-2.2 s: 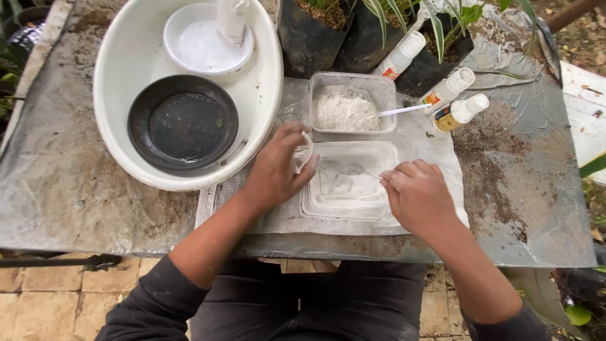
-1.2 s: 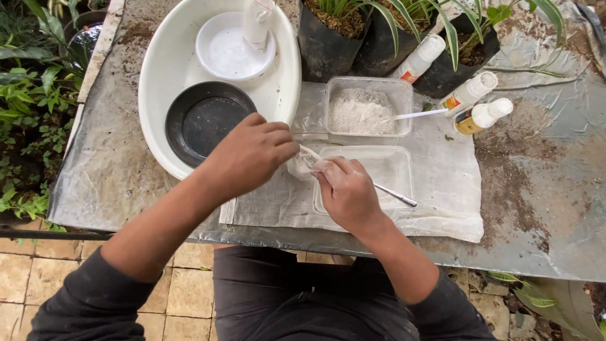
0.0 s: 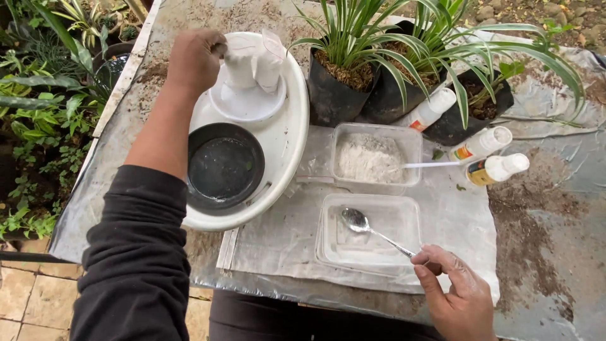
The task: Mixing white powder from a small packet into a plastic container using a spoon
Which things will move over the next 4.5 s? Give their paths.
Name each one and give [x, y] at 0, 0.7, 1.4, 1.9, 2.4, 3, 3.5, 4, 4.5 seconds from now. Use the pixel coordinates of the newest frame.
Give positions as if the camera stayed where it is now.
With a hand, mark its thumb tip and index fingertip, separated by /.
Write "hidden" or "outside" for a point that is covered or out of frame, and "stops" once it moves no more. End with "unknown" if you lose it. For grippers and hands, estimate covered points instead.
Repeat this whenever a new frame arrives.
metal spoon: [373, 232] [370, 229] [415, 310] [415, 310] [415, 310] [384, 245] [434, 252] [484, 253] [484, 260]
empty clear plastic container stack: [369, 230] [369, 230] [369, 230] [369, 230] [369, 230] [367, 234] [436, 249] [492, 256] [497, 257]
left hand: [220, 45]/[227, 48] [215, 33]/[209, 22] [316, 198]/[403, 187] [319, 172]/[396, 160] [358, 227]/[371, 188] [332, 237]/[318, 225] [397, 253]/[383, 240] [454, 256]/[437, 239] [350, 188]/[360, 180]
right hand: [421, 267]/[424, 247] [398, 262]/[395, 247] [415, 240]/[446, 187] [453, 223]/[482, 150] [434, 202]/[471, 169] [397, 247]/[416, 232] [469, 265]/[488, 258] [527, 269]/[543, 262] [393, 228]/[388, 220]

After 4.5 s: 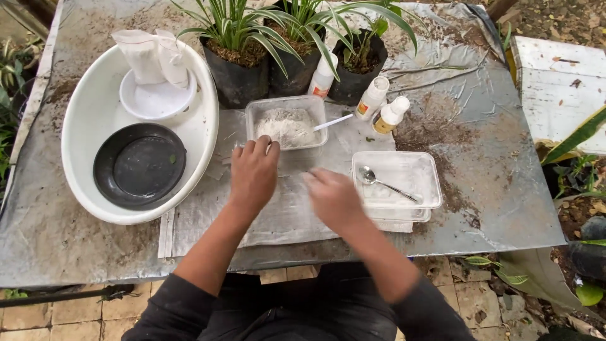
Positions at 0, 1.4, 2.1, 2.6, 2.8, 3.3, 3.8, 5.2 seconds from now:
clear container of white powder: [286, 124] [288, 190] [281, 197] stops
white plastic spoon: [329, 124] [328, 196] [311, 205] stops
small clear zip bag: hidden [230, 154] [241, 143] [242, 149] [241, 162] [256, 167] [265, 170] [291, 189]
left hand: [268, 158]/[274, 149] [256, 223]/[264, 212] [230, 166]/[231, 170] [236, 153]/[234, 151] [234, 160]/[237, 159] [239, 178]/[237, 160] [269, 184]/[260, 145] [285, 160]/[284, 169]
right hand: [312, 184]/[305, 177] [314, 228]/[313, 223] unknown

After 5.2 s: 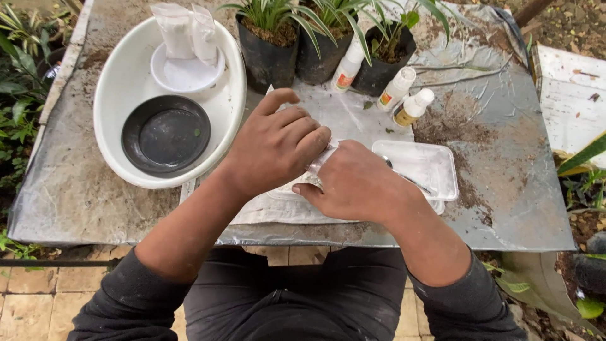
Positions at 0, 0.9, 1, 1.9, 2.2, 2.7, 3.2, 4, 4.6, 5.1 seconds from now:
white plastic spoon: [351, 164] [351, 164] [346, 163] [340, 166] [336, 167] [329, 177] [326, 182] [298, 175] [304, 179] [310, 184]
small clear zip bag: [324, 156] [263, 165] [260, 167] [266, 175] [269, 185] [255, 182] [257, 178] [259, 175] [255, 175] [249, 181]
left hand: [323, 125]/[321, 134] [274, 168]/[267, 155] [270, 170]/[260, 161] [272, 178]/[265, 177] [272, 188]/[264, 186] [267, 182]/[259, 170] [271, 181]/[258, 154] [272, 177]/[264, 168] [265, 177]/[259, 168] [266, 176]/[257, 172]
right hand: [294, 191]/[337, 189] [362, 171]/[363, 151] [358, 173]/[362, 157] [354, 178]/[347, 178] [353, 181]/[346, 181] [344, 190]/[338, 188] [336, 187]/[329, 187] [308, 178]/[302, 179] [312, 184]/[305, 184] unknown

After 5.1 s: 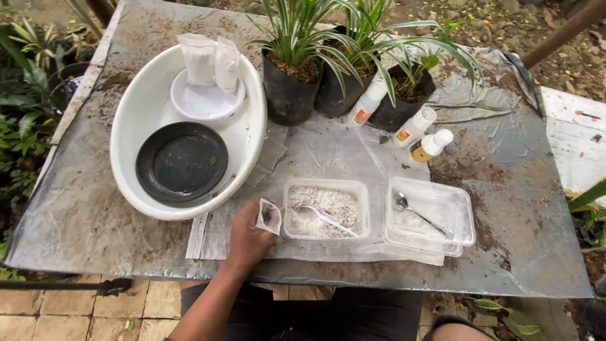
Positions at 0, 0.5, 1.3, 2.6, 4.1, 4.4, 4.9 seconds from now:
white plastic spoon: [329, 221] [329, 221] [341, 214] [354, 208] [344, 205] [345, 206] [329, 214]
small clear zip bag: [268, 217] [268, 218] [270, 218] [280, 211] stops
left hand: [284, 212]/[274, 207] [283, 214]/[271, 205] [281, 211]/[269, 199] [286, 205]/[278, 199] stops

